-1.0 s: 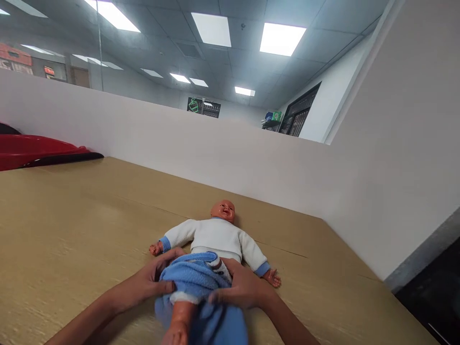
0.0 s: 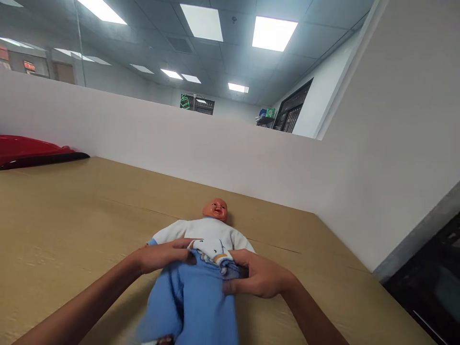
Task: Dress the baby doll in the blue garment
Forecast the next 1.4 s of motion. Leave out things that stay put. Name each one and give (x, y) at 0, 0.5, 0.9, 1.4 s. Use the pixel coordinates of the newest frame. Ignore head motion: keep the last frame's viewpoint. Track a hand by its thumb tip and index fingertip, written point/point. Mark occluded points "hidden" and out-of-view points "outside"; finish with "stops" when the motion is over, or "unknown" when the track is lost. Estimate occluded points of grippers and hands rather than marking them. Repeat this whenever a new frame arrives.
baby doll in white outfit: (206, 247) (212, 239) (207, 235) (206, 231)
blue fleece overalls: (197, 295) (215, 270) (207, 263) (206, 260)
left hand: (198, 267)/(209, 259) (206, 281)/(216, 271) (204, 276)/(220, 256) (212, 247)/(221, 231)
right hand: (220, 291)/(221, 283) (246, 310)/(232, 278) (228, 268)/(225, 261) (221, 274)/(216, 268)

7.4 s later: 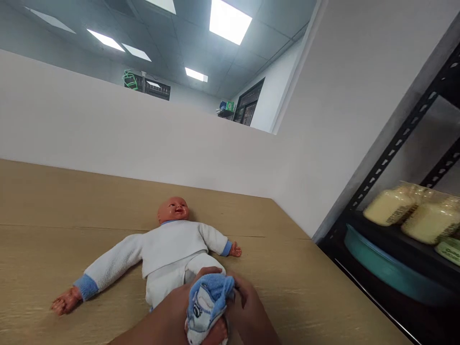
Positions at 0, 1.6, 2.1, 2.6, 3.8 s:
baby doll in white outfit: (175, 264) (176, 263) (177, 260) (176, 254) (170, 246)
blue fleece overalls: (208, 307) (213, 307) (213, 314) (197, 311) (174, 277)
left hand: (225, 339)/(236, 300) (215, 334)/(223, 284) (197, 328)/(222, 295) unknown
right hand: (219, 303)/(216, 288) (224, 311)/(230, 292) unknown

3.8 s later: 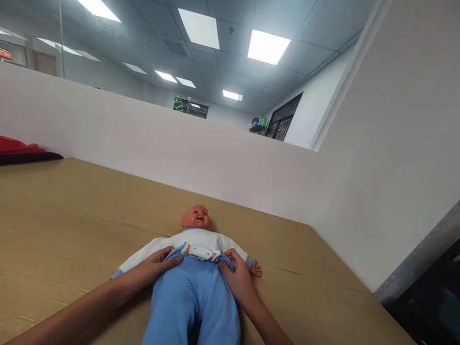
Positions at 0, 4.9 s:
blue fleece overalls: (194, 295) (184, 290)
left hand: (187, 254)/(188, 254) (170, 272)/(176, 265)
right hand: (218, 257)/(221, 261) (222, 281)/(217, 270)

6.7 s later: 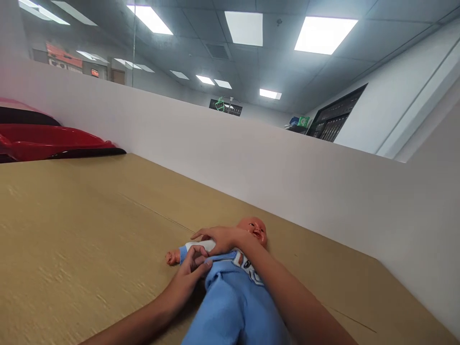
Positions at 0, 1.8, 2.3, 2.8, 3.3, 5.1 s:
baby doll in white outfit: (234, 278) (236, 296) (240, 307) (249, 317) stops
blue fleece overalls: (231, 302) (233, 313) (240, 323) (246, 334) (244, 336) (249, 328)
left hand: (215, 260)/(206, 258) (223, 247)/(220, 245) unknown
right hand: (205, 259)/(191, 241) (235, 252)/(226, 252) (240, 257)/(232, 249) (239, 264)/(231, 253) (235, 259)/(229, 253) (330, 315)/(327, 297)

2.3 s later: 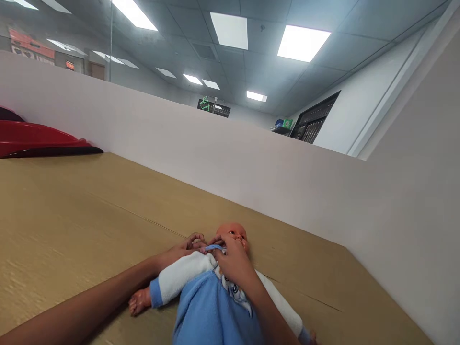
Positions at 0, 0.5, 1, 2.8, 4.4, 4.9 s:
baby doll in white outfit: (213, 299) (220, 307) (216, 308) (217, 308) (217, 313) (231, 321)
blue fleece overalls: (212, 314) (217, 323) (213, 325) (217, 316) (214, 323) (221, 325)
right hand: (216, 251)/(209, 244) (214, 257)/(206, 247) (209, 253)/(204, 247) (294, 296)/(293, 281) unknown

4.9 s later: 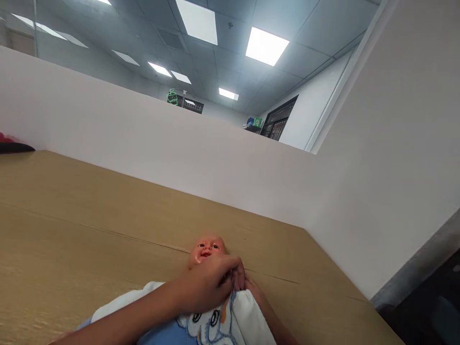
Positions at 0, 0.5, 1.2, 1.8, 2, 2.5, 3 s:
baby doll in white outfit: (198, 324) (197, 325) (174, 292) (174, 296) (179, 294) (182, 301) (188, 280)
blue fleece overalls: (187, 332) (186, 335) (167, 319) (167, 322) (173, 325) (180, 328) (173, 314)
left hand: (224, 280)/(240, 289) (234, 289)/(242, 298) (214, 274)/(221, 259) (228, 246)/(225, 235) (233, 254)/(230, 244) (237, 259)/(235, 246) (209, 216)/(207, 218)

